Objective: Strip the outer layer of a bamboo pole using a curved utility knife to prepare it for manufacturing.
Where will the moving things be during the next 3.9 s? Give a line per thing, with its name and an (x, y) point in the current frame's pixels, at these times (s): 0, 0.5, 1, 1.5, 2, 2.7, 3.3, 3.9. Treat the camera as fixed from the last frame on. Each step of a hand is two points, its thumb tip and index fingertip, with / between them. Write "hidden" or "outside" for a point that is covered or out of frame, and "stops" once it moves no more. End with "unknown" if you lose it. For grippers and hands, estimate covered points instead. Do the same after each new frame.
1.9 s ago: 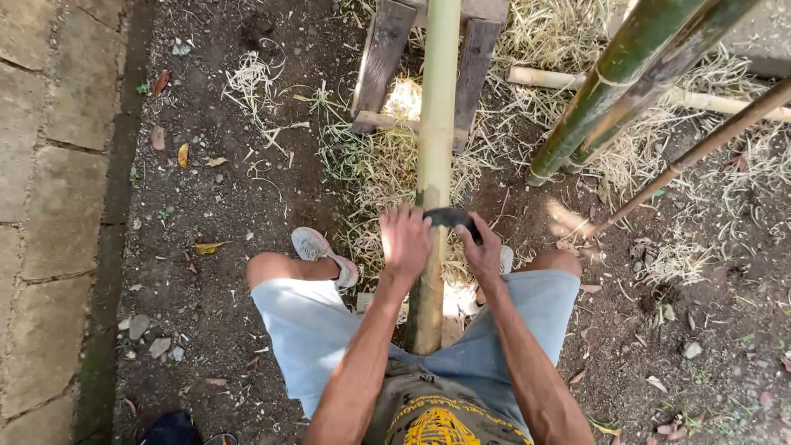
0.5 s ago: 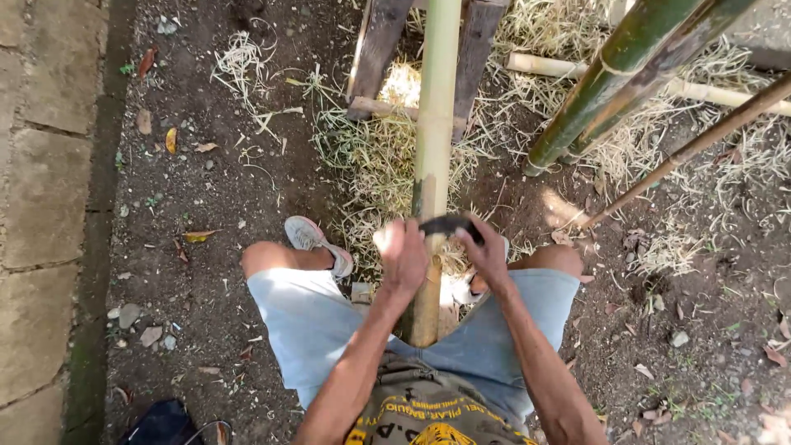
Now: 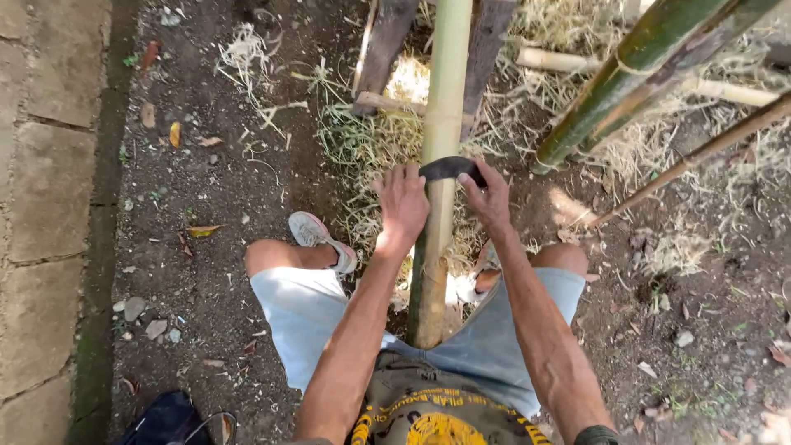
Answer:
curved dark knife: (450, 166) (450, 237) (455, 207) (449, 240) (453, 165) (454, 211) (452, 217) (460, 174)
left hand: (421, 179)/(416, 169) (427, 241)/(421, 236) (429, 212)/(425, 203) (417, 249)/(414, 244) (424, 175)/(422, 173) (423, 217)/(421, 219) (421, 222)/(419, 218) (429, 181)/(425, 178)
right hand: (462, 174)/(465, 163) (462, 242)/(468, 223) (465, 215)/(470, 205) (464, 244)/(467, 227) (468, 175)/(476, 172) (472, 218)/(478, 215) (469, 229)/(483, 214) (475, 185)/(493, 184)

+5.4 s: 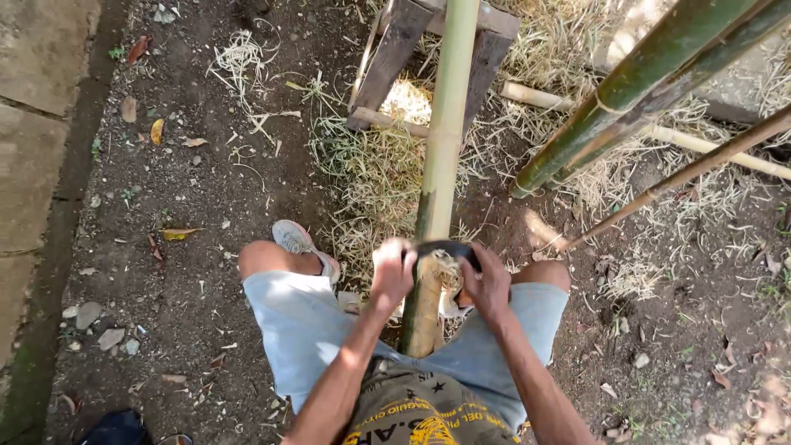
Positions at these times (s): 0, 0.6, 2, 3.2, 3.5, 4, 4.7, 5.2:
curved dark knife: (446, 247) (453, 172) (448, 247) (443, 266) (448, 240) (448, 155) (439, 252) (447, 169)
left hand: (413, 248)/(410, 246) (425, 177)/(419, 179) (410, 247)/(411, 243) (408, 270)/(405, 270) (414, 248)/(415, 252) (419, 163)/(415, 160) (404, 257)/(403, 257) (419, 182)/(418, 180)
right hand: (461, 254)/(472, 241) (471, 185)/(482, 182) (464, 252)/(473, 238) (460, 278)/(469, 262) (466, 249)/(473, 232) (465, 167)/(474, 164) (455, 261)/(464, 245) (469, 181)/(479, 177)

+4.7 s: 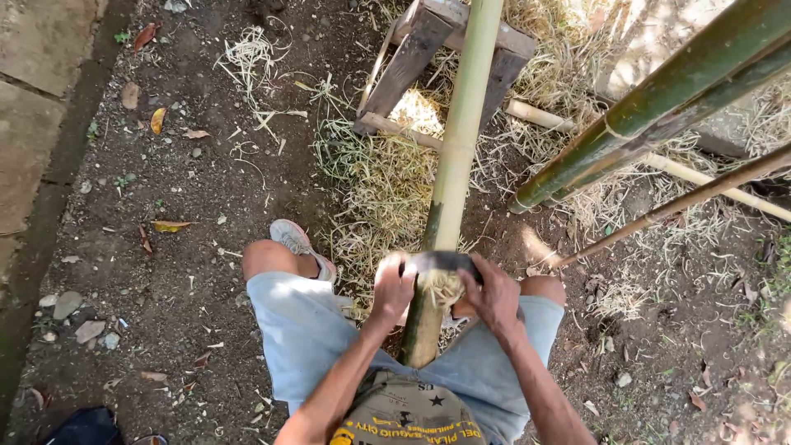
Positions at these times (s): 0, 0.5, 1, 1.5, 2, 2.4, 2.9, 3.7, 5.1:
curved dark knife: (445, 261) (458, 180) (441, 260) (459, 184) (444, 275) (451, 189) (444, 265) (443, 280) (442, 271)
left hand: (410, 263)/(408, 263) (430, 190)/(428, 188) (410, 265)/(408, 262) (428, 190)/(427, 178) (409, 282)/(408, 278) (421, 200)/(423, 191) (403, 276)/(405, 258) (451, 257)/(429, 236) (412, 274)/(409, 269)
right hand: (461, 271)/(471, 256) (480, 194)/(489, 190) (459, 270)/(469, 254) (476, 196)/(487, 192) (459, 288)/(467, 272) (469, 195)/(479, 193) (455, 269)/(465, 258) (450, 288)/(456, 268) (455, 281)/(462, 264)

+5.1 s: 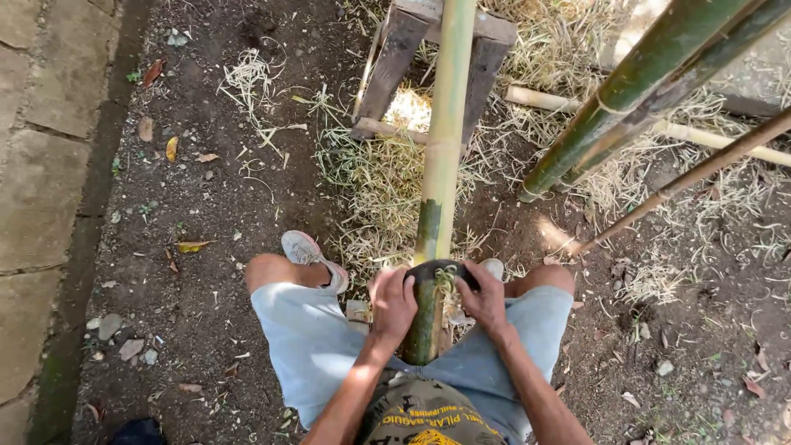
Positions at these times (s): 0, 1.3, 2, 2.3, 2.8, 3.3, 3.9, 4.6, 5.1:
curved dark knife: (440, 268) (453, 185) (444, 274) (447, 214) (441, 233) (442, 218) (438, 260) (447, 177) (434, 267)
left hand: (409, 273)/(406, 269) (425, 192)/(424, 195) (410, 281)/(402, 273) (417, 220)/(417, 226) (409, 239)/(410, 235) (414, 223)/(413, 233) (402, 259)/(405, 259) (420, 186)/(419, 190) (401, 275)/(401, 274)
right hand: (455, 276)/(461, 259) (466, 197)/(475, 182) (465, 281)/(468, 261) (462, 222)/(471, 207) (458, 243)/(468, 232) (458, 229)/(468, 211) (456, 267)/(463, 250) (463, 189)/(475, 182) (446, 275)/(452, 256)

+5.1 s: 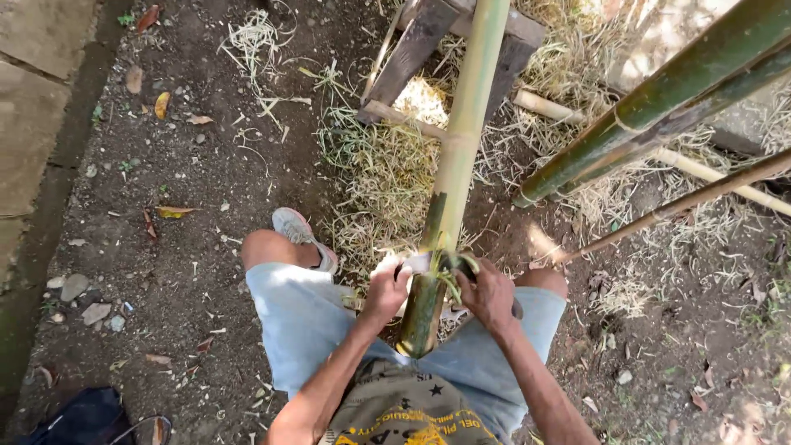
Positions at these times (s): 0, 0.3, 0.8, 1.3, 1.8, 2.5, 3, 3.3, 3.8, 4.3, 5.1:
curved dark knife: (442, 262) (455, 196) (447, 220) (450, 215) (442, 205) (448, 185) (429, 272) (435, 234) (444, 206) (435, 259) (458, 195)
left hand: (407, 267)/(407, 266) (424, 203)/(421, 208) (417, 222)/(418, 222) (419, 221)/(416, 225) (412, 210)/(414, 207) (420, 197)/(418, 205) (395, 279)/(397, 272) (408, 243)/(408, 245) (416, 211)/(416, 208) (410, 233)/(407, 227) (428, 194)/(428, 187)
right hand: (456, 272)/(463, 254) (473, 205)/(481, 193) (465, 231)/(477, 217) (468, 228)/(478, 214) (462, 215)/(468, 205) (469, 191)/(473, 187) (443, 275)/(447, 259) (456, 242)/(462, 230) (464, 217)/(474, 211) (446, 268)/(456, 250) (475, 208)/(480, 197)

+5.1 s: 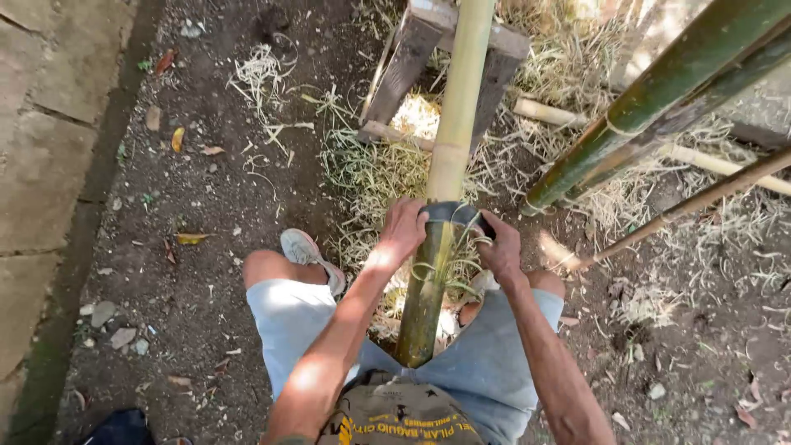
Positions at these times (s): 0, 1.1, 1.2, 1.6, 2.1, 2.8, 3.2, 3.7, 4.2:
curved dark knife: (454, 213) (457, 204) (457, 185) (443, 273) (449, 202) (443, 268) (453, 192) (434, 280) (456, 197)
left hand: (424, 213)/(423, 206) (422, 208)/(422, 215) (424, 192)/(423, 198) (408, 276)/(404, 270) (415, 208)/(413, 215) (409, 274)/(404, 269) (420, 198)/(416, 204) (402, 282)/(398, 281) (421, 202)/(418, 207)
right hand: (471, 225)/(476, 214) (474, 217)/(480, 209) (476, 200)/(481, 196) (459, 278)/(469, 264) (468, 213)/(475, 215) (461, 283)/(466, 269) (470, 204)/(481, 200) (462, 297)/(465, 277) (472, 209)/(482, 209)

